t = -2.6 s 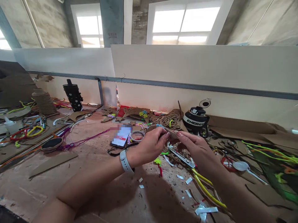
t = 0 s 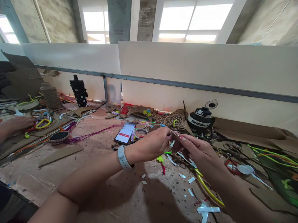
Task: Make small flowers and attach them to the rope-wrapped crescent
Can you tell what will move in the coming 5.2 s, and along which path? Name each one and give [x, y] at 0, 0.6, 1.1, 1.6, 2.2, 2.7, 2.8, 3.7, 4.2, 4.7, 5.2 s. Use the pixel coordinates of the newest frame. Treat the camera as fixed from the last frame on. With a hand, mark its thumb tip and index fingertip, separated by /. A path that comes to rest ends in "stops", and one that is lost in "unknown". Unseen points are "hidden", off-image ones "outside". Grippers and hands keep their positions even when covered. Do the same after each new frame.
right hand: [177, 136]/[173, 145] [176, 138]/[170, 139] [178, 140]/[171, 139] [179, 141]/[171, 138] [178, 141]/[171, 139] [178, 141]/[171, 139] [178, 141]/[172, 140] [178, 141]/[172, 140] [179, 141]/[172, 140] [179, 141]/[172, 141] [179, 143]/[170, 141]

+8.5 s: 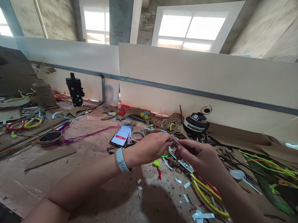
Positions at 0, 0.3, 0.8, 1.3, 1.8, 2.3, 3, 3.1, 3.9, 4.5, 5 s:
rope-wrapped crescent with blue flower: [172, 137] [172, 137] [173, 137] [173, 139] [172, 143] [172, 140] [171, 140] [172, 140] [170, 144] stops
left hand: [173, 144]/[170, 146] [173, 144]/[170, 146] [173, 144]/[170, 146] [170, 146]/[170, 146] [163, 148]/[165, 151] [169, 147]/[167, 148] [171, 147]/[167, 149] [170, 148]/[167, 150] [168, 149]/[164, 153] [168, 149]/[165, 152] [167, 151]/[161, 155]
right hand: [176, 146]/[170, 146] [176, 146]/[169, 144] [176, 146]/[170, 144] [176, 147]/[170, 147] [174, 149]/[167, 149] [174, 147]/[167, 146] [175, 147]/[166, 145] [174, 148]/[166, 145] [173, 150]/[168, 153] stops

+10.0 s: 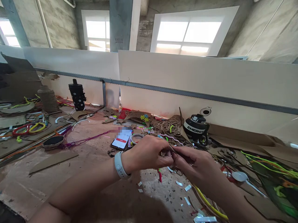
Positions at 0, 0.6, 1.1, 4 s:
rope-wrapped crescent with blue flower: [170, 147] [171, 146] [159, 171] [146, 183]
scissors with red and yellow handles: [196, 186] [196, 186] [196, 186] [187, 183]
left hand: [170, 156]/[164, 157] [169, 154]/[167, 154] [174, 154]/[171, 155] [154, 158]/[151, 161]
right hand: [173, 153]/[170, 160] [176, 151]/[170, 154] [177, 144]/[171, 145] [191, 191]/[202, 191]

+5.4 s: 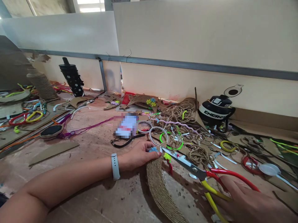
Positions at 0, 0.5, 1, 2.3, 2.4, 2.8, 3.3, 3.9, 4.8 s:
rope-wrapped crescent with blue flower: [156, 180] [156, 179] [156, 179] [138, 203] [136, 209] [178, 183] [145, 191] [138, 199] [132, 209]
scissors with red and yellow handles: hidden [205, 179] [216, 165] [226, 182] stops
small yellow flower: [167, 157] [167, 157] [167, 157] [167, 157] [167, 157] [167, 157] [167, 157] [167, 157] [175, 162]
left hand: [166, 154]/[162, 155] [165, 154]/[161, 153] [166, 155]/[163, 152] [175, 174]/[161, 168] [177, 181]/[164, 174] [171, 190]/[166, 191] [140, 171]/[134, 174] [144, 206]/[151, 175] [164, 173]/[162, 166]

